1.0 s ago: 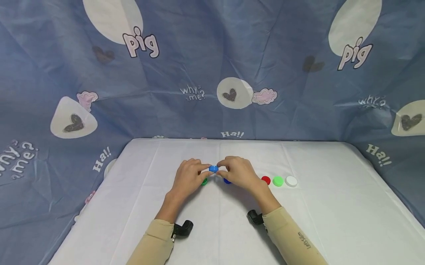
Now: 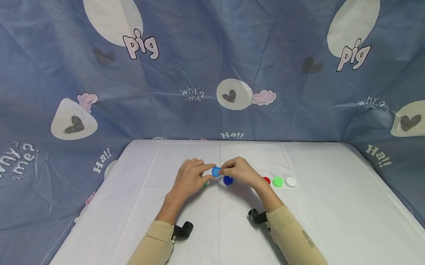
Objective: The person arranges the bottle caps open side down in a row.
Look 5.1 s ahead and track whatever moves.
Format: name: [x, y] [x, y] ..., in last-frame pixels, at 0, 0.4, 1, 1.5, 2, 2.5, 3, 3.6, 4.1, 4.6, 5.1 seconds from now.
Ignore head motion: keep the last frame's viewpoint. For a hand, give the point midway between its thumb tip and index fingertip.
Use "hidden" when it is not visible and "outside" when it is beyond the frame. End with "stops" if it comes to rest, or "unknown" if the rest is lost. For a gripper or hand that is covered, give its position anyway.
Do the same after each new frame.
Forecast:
left hand: [210, 172] [211, 173] [209, 174] [208, 174] [209, 175] [211, 177] [212, 178] [211, 179] [205, 180] [196, 181] [197, 182]
right hand: [215, 173] [216, 174] [213, 174] [212, 173] [212, 174] [214, 176] [214, 178] [214, 180] [209, 176] [202, 178] [200, 181]

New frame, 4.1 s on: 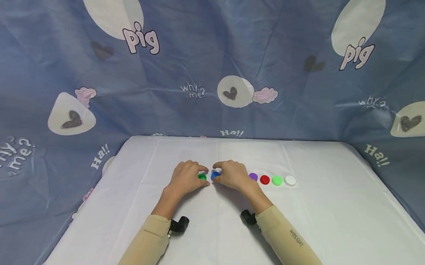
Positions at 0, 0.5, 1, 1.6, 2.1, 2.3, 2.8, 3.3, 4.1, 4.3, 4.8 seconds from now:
dark green bottle cap: [203, 177] [203, 177] [201, 180] [202, 176] [203, 174] [204, 172] [205, 171] [206, 167] [207, 169] [208, 170] [208, 172]
left hand: [204, 178] [195, 179] [197, 180] [198, 177] [198, 176] [199, 174] [199, 170] [198, 168] [200, 171] stops
right hand: [208, 174] [202, 176] [199, 179] [200, 176] [200, 174] [201, 173] [201, 171] [202, 168] [204, 169] stops

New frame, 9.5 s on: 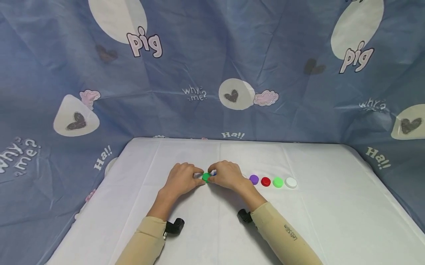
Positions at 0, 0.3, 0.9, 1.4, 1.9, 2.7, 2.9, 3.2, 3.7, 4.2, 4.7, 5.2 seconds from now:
left hand: [200, 178] [198, 177] [189, 178] [185, 179] [186, 179] [189, 177] [189, 177] [188, 175] [187, 173] [187, 172] [189, 176] [192, 175]
right hand: [203, 176] [202, 176] [195, 176] [193, 179] [191, 178] [190, 177] [191, 177] [192, 175] [192, 174] [193, 172] [195, 174] [196, 176]

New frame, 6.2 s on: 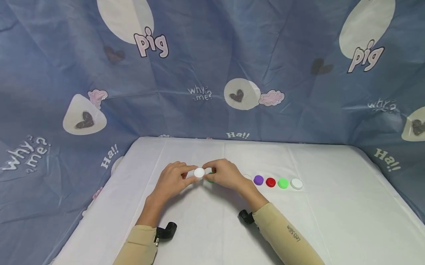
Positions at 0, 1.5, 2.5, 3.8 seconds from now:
left hand: [194, 173] [193, 175] [194, 177] [198, 165]
right hand: [198, 173] [196, 175] [198, 177] [217, 162]

